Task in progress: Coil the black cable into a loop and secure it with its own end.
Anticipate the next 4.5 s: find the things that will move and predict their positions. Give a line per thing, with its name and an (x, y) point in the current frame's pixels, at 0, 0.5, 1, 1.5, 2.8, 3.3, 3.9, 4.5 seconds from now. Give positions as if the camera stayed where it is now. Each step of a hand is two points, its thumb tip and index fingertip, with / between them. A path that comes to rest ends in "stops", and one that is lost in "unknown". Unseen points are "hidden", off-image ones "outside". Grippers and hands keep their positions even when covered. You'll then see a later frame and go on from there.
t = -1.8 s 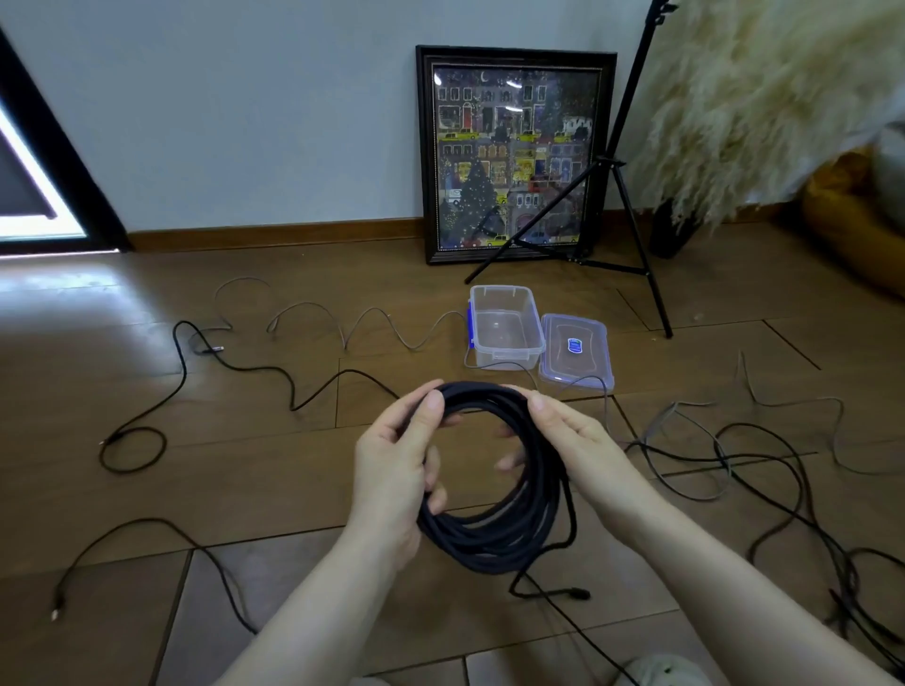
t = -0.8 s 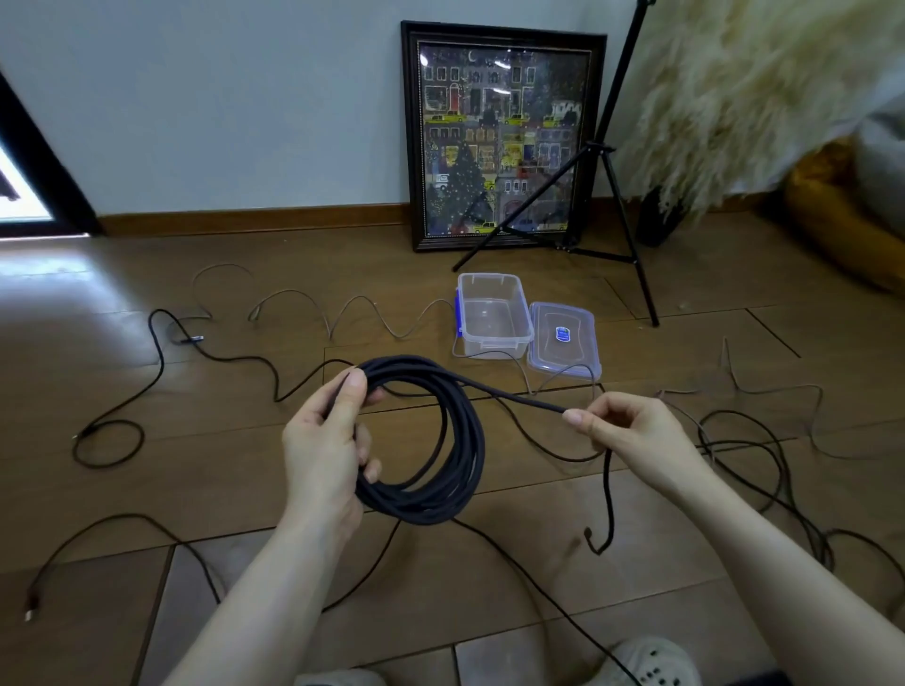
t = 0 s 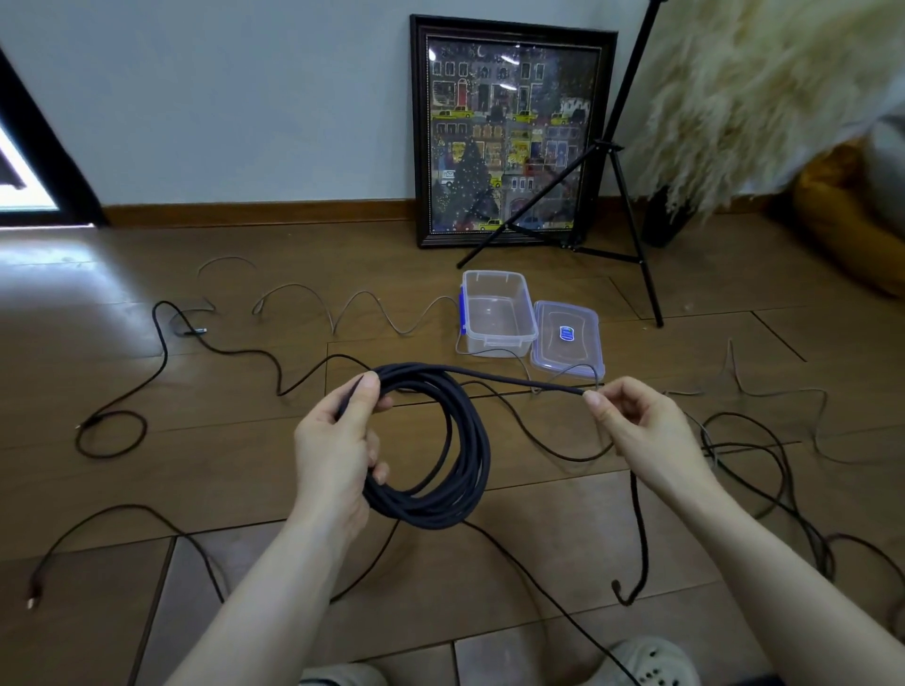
coiled thick black cable: (420, 444) (480, 478) (474, 463) (509, 463) (484, 447) (489, 568) (495, 496) (507, 424)
left hand: (368, 375)/(374, 374) (430, 398)/(443, 400) (401, 407)/(414, 406) (476, 421)/(475, 422) (435, 407)/(445, 419) (513, 478)/(513, 497) (482, 426)/(479, 442) (481, 445)/(484, 446)
right hand: (585, 392)/(593, 414) (515, 440)/(510, 418) (490, 446)/(490, 447) (527, 440)/(530, 449) (517, 436)/(503, 437) (503, 517)/(490, 509) (519, 457)/(517, 461) (541, 418)/(543, 425)

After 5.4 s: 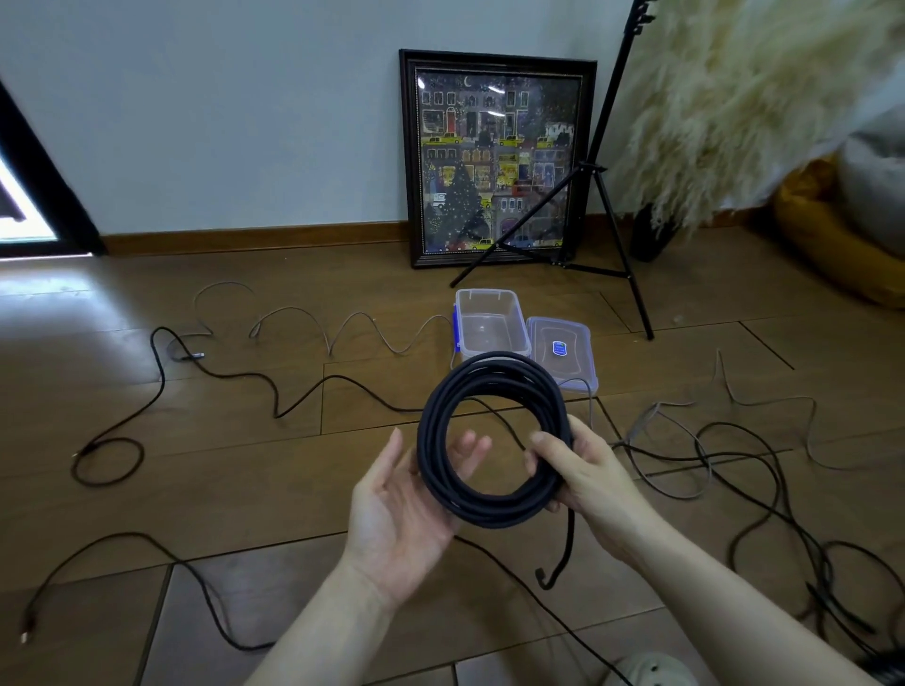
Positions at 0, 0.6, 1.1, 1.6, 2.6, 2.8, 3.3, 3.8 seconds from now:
coiled thick black cable: (495, 438) (495, 435) (484, 442) (489, 426) (454, 397) (438, 412) (450, 420) (464, 446)
left hand: (409, 433)/(457, 426) (427, 431)/(458, 421) (463, 451)/(451, 418) (465, 444)/(452, 425) (443, 436)/(411, 395) (412, 430)/(396, 393) (411, 432)/(413, 428) (424, 431)/(430, 419)
right hand: (528, 433)/(531, 443) (529, 430)/(530, 439) (521, 441)/(516, 448) (526, 431)/(521, 441) (529, 414)/(504, 433) (577, 398)/(544, 407) (582, 414)/(567, 427) (549, 411)/(533, 424)

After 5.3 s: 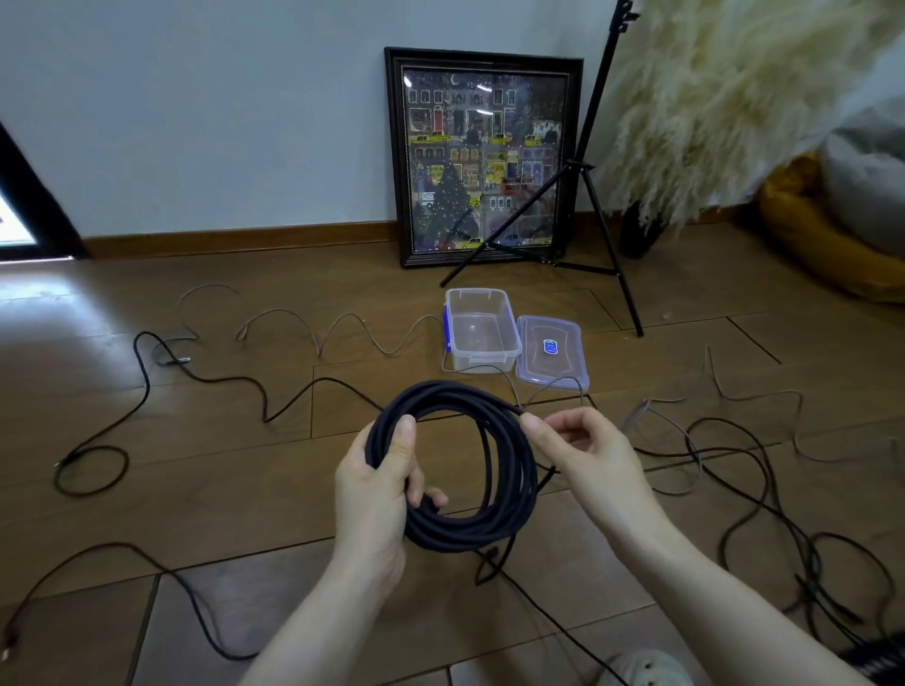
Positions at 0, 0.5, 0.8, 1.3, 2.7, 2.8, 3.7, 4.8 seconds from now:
coiled thick black cable: (454, 465) (469, 480) (485, 488) (498, 489) (506, 529) (499, 531) (512, 551) (505, 567)
left hand: (408, 416)/(416, 424) (421, 428)/(434, 429) (438, 437)/(451, 446) (455, 442)/(466, 455) (490, 471)/(482, 478) (480, 471)/(474, 484) (498, 495)/(490, 494) (502, 497)/(493, 504)
right hand: (524, 416)/(542, 422) (488, 453)/(517, 414) (505, 471)/(506, 457) (525, 489)/(506, 449) (526, 460)/(518, 461) (512, 471)/(506, 423) (542, 456)/(498, 420) (524, 471)/(478, 434)

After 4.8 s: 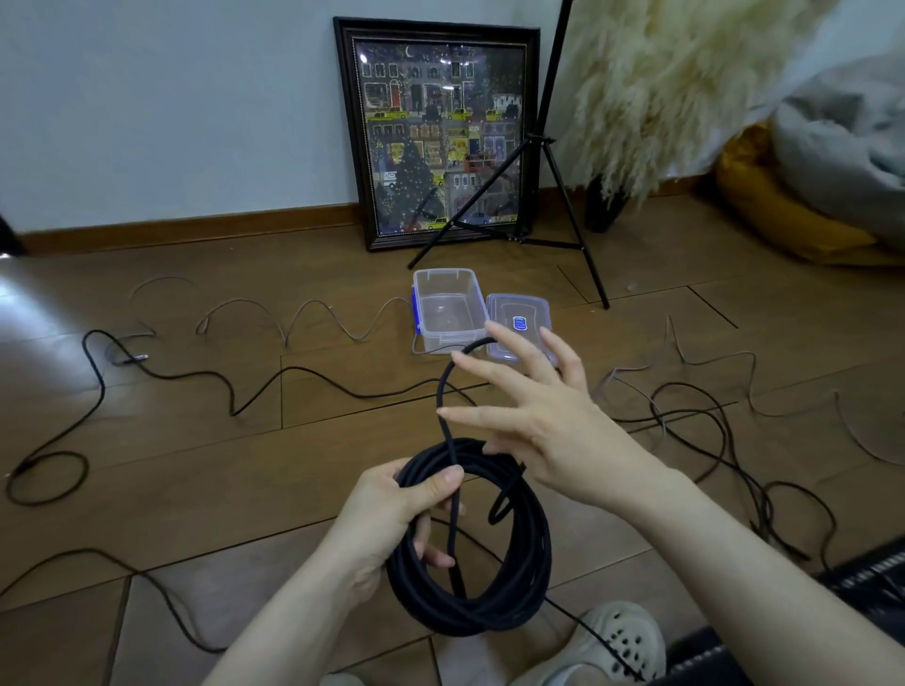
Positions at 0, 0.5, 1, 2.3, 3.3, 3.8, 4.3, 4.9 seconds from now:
coiled thick black cable: (470, 535) (477, 533) (479, 525) (468, 492) (464, 489) (462, 487) (466, 496) (484, 501)
left hand: (463, 468)/(457, 476) (470, 463)/(474, 472) (459, 453)/(457, 470) (434, 425)/(433, 445) (439, 433)/(445, 412) (432, 425)/(440, 417) (429, 425)/(431, 445) (467, 462)/(461, 434)
right hand: (485, 441)/(438, 409) (479, 431)/(487, 428) (517, 380)/(508, 400) (471, 475)/(477, 362) (476, 426)/(460, 378) (472, 423)/(456, 387) (461, 475)/(456, 410) (470, 442)/(478, 431)

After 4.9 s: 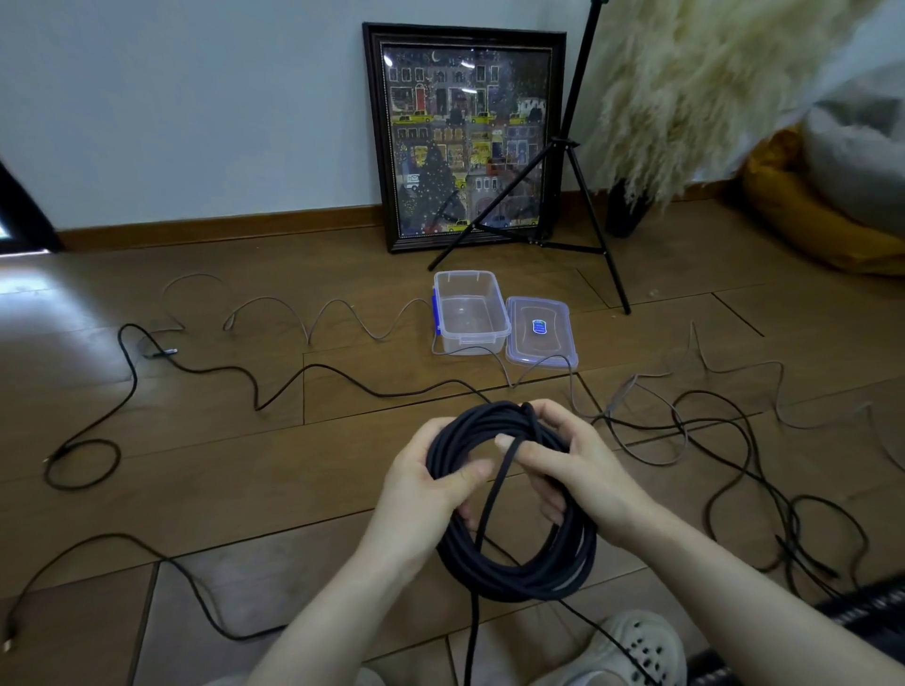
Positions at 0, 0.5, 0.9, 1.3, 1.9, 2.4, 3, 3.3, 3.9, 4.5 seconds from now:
coiled thick black cable: (512, 501) (502, 520) (493, 548) (501, 546) (524, 493) (517, 531) (511, 568) (519, 545) (526, 550) (531, 559)
left hand: (494, 462)/(489, 433) (496, 447)/(465, 462) (489, 431)/(437, 480) (489, 439)/(440, 481) (511, 467)/(510, 429) (496, 453)/(501, 431) (458, 415)/(453, 417) (478, 456)/(463, 464) (462, 408)/(464, 407) (421, 415)/(426, 426)
right hand: (500, 442)/(506, 431) (482, 463)/(491, 446) (470, 469)/(473, 466) (475, 471)/(480, 470) (513, 411)/(508, 416) (486, 456)/(477, 445) (473, 493)/(468, 491) (489, 460)/(488, 469) (485, 483)/(486, 486) (486, 482)/(491, 490)

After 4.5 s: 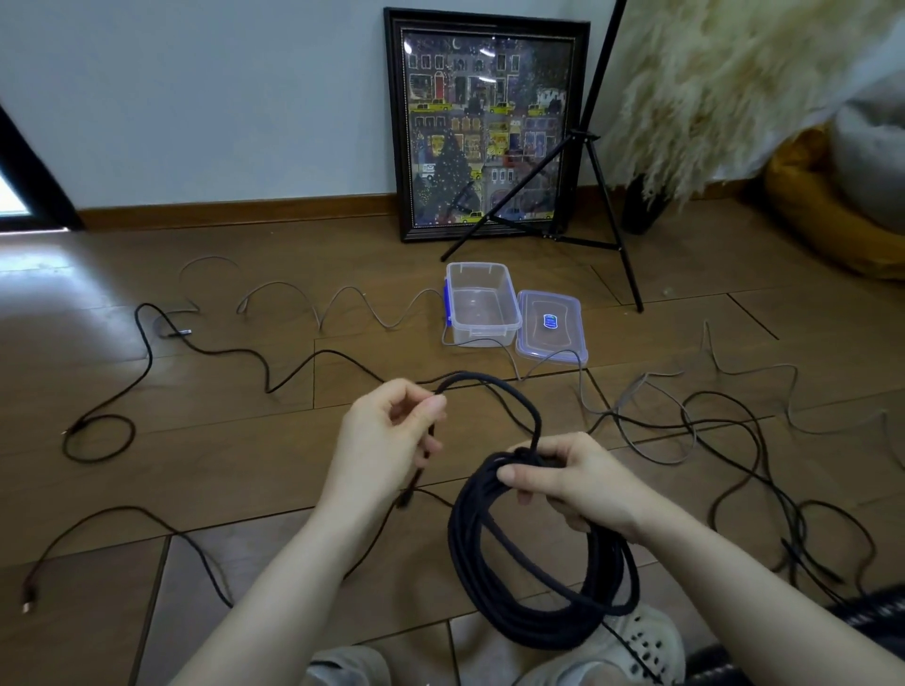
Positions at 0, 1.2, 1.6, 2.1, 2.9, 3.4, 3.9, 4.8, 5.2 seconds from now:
coiled thick black cable: (539, 546) (536, 502) (533, 492) (534, 498) (525, 523) (521, 534) (531, 533) (517, 512) (512, 511)
left hand: (433, 401)/(438, 412) (464, 479)/(511, 401) (475, 471)/(504, 410) (498, 483)/(511, 404) (499, 456)/(502, 412) (505, 460)/(499, 436) (527, 456)/(516, 439) (507, 435)/(511, 421) (508, 445)/(499, 422)
right hand: (496, 469)/(501, 478) (511, 432)/(514, 426) (511, 447)/(526, 396) (513, 451)/(528, 423) (519, 444)/(515, 441) (486, 466)/(524, 458) (528, 389)/(530, 447) (530, 448)/(524, 413) (487, 499)/(499, 402)

